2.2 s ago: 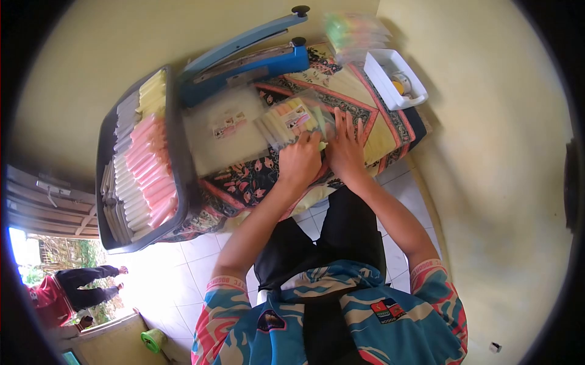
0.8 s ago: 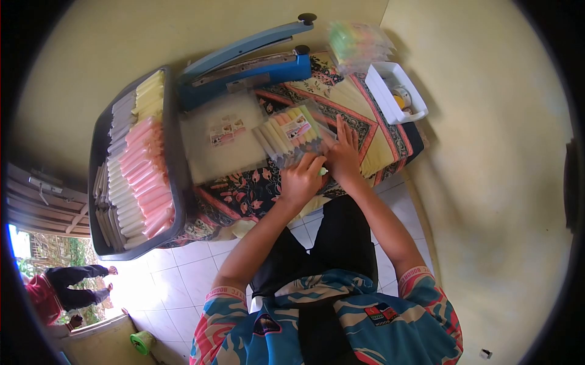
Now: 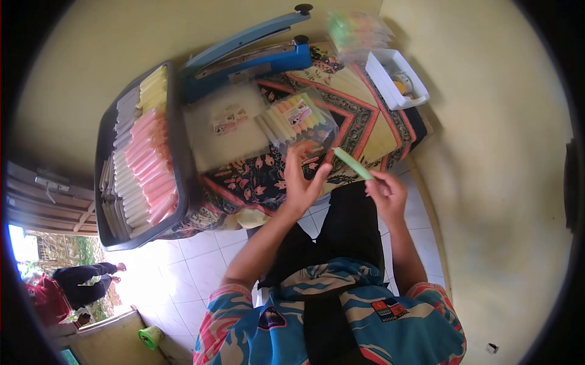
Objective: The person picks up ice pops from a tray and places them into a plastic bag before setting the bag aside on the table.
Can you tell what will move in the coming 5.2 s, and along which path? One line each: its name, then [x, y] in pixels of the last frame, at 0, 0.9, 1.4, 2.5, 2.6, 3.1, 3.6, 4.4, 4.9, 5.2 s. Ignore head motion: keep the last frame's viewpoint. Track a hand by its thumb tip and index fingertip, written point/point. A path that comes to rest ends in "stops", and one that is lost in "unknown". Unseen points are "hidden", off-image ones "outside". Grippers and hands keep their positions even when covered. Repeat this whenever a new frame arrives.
green ice pop: [353, 164] [345, 178] [315, 121] [325, 116] [325, 115] [320, 107] hidden hidden hidden hidden
left hand: [331, 165]/[313, 145] [301, 145]/[304, 134] [301, 148]/[305, 139] [309, 157]/[313, 153] [309, 157]/[313, 153] [309, 157]/[311, 155] [311, 161]/[313, 156] [310, 159]/[317, 147] [312, 161]/[317, 148] [306, 152]/[312, 140]
right hand: [367, 183]/[369, 172] [348, 190]/[347, 178] [319, 148]/[313, 128] [338, 140]/[335, 130] [337, 137]/[334, 124] [335, 131]/[330, 115] [336, 128]/[330, 114] [335, 121]/[329, 111] stops

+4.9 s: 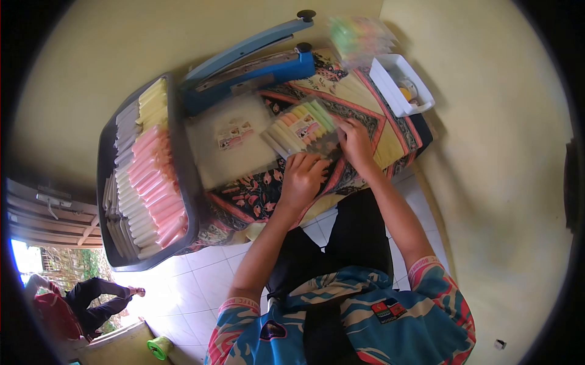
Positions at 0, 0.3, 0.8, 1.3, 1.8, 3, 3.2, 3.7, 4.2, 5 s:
clear plastic bag of ice pops: [302, 132] [300, 132] [307, 134] [307, 134] [315, 131] [314, 143] [314, 142] [316, 130] [306, 134] [309, 134]
left hand: [322, 175]/[326, 163] [315, 166]/[321, 155] [296, 166]/[299, 155] [302, 157]/[302, 145] [332, 148]/[329, 134] [336, 120]/[335, 114] [333, 121]/[334, 115] [330, 169]/[332, 148] [357, 159]/[363, 148] [294, 176]/[298, 164]
right hand: [341, 131]/[336, 119] [340, 130]/[334, 118] [347, 153]/[342, 140] [337, 157]/[335, 143] [347, 149]/[346, 136] [347, 153]/[342, 136] [349, 155]/[343, 138] [357, 121]/[358, 120] [326, 103]/[331, 104] [326, 102]/[323, 97]

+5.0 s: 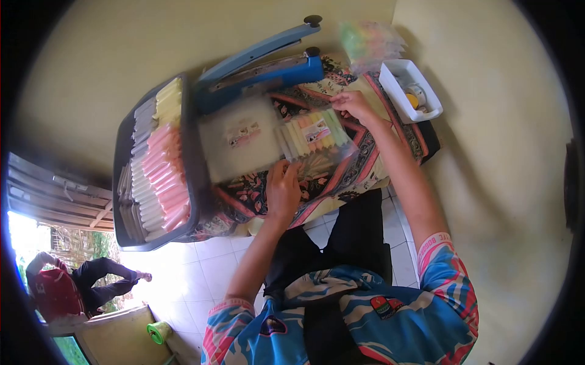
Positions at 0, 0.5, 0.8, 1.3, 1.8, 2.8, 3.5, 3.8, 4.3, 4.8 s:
clear plastic bag of ice pops: [314, 137] [313, 138] [313, 137] [315, 144] [317, 149] [321, 150] [322, 131] [323, 129] [315, 128] [315, 128]
left hand: [295, 176]/[298, 164] [292, 175]/[288, 170] [297, 173]/[290, 175] [284, 166]/[281, 167] [287, 186]/[293, 180] [318, 122]/[317, 116] [323, 104]/[318, 101] [317, 108]/[312, 87] [301, 143]/[292, 118] [287, 151]/[278, 129]
right hand: [333, 106]/[330, 101] [338, 102]/[338, 96] [350, 164]/[357, 139] [355, 155]/[353, 143] [359, 179]/[350, 167] [333, 193]/[326, 184] [335, 182]/[334, 176] [352, 168]/[352, 160] [330, 134]/[333, 109] [340, 124]/[341, 109]

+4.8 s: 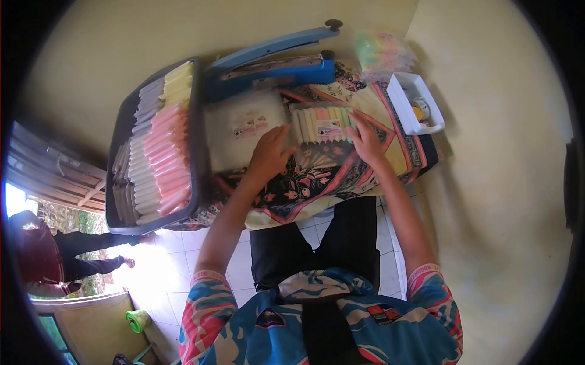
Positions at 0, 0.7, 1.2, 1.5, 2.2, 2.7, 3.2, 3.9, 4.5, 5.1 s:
green ice pop: hidden hidden hidden hidden hidden hidden hidden hidden [124, 101] [96, 149]
green ice pop: hidden hidden hidden hidden hidden hidden hidden hidden [118, 124] [111, 186]
left hand: [293, 147]/[286, 125] [302, 162]/[300, 146] [215, 227]/[215, 220] [146, 246]/[150, 241] [130, 197]/[127, 190] [131, 131]/[130, 125] [139, 129]/[139, 127] [137, 134]/[136, 132] [113, 106]/[115, 104] [89, 171]/[90, 165]
right hand: [347, 127]/[349, 113] [353, 126]/[352, 118] [359, 122]/[360, 115] [360, 121]/[359, 115] [365, 119]/[362, 115] [366, 120]/[364, 117] [366, 117]/[364, 115] [366, 118]/[364, 116] [369, 118]/[366, 117] [369, 121]/[369, 118]

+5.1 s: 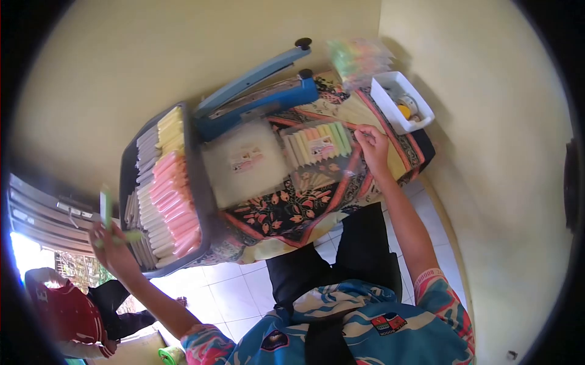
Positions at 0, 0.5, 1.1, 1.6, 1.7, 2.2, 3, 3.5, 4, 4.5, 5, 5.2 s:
green ice pop: [106, 206] [365, 215] [393, 207] [373, 230] [369, 229] [370, 218] [355, 191] [351, 160] [346, 152] [346, 145] [345, 141] [344, 140]
green ice pop: [126, 237] [331, 226] [337, 222] [332, 220] [331, 221] hidden hidden hidden hidden hidden hidden hidden
left hand: [104, 227]/[103, 221] [347, 211]/[350, 209] [351, 181]/[345, 169] [354, 177]/[348, 171] [354, 175]/[348, 170] [346, 175]/[341, 173] [347, 165]/[343, 163] [347, 172]/[348, 158] [340, 170]/[339, 166] stops
right hand: [357, 132]/[357, 129] [373, 218]/[369, 214] [406, 198]/[403, 191] [368, 223]/[366, 206] [366, 235]/[363, 208] [368, 214]/[366, 210] [351, 203]/[352, 185] [352, 183]/[354, 166] [354, 179]/[356, 169] [354, 173]/[353, 162] [351, 171]/[350, 159] [348, 170]/[348, 148]

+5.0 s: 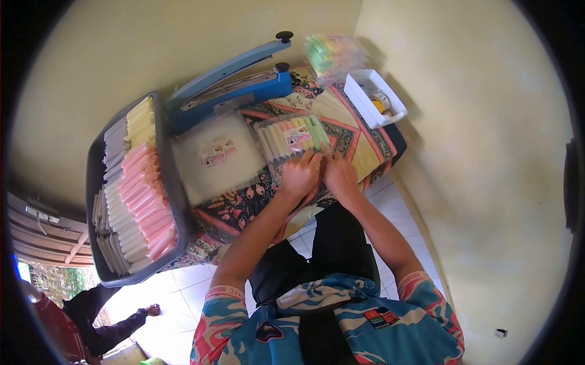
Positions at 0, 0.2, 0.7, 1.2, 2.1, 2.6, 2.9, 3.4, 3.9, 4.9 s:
green ice pop: hidden hidden hidden hidden hidden hidden hidden hidden [303, 167] [350, 194]
right hand: [327, 163]/[325, 152] [324, 162]/[324, 140] [320, 159]/[318, 133] [321, 158]/[321, 132] [332, 166]/[328, 149] [328, 158]/[327, 149] [329, 156]/[330, 151] [324, 160]/[326, 146] [319, 198]/[321, 183] [356, 177]/[344, 180]

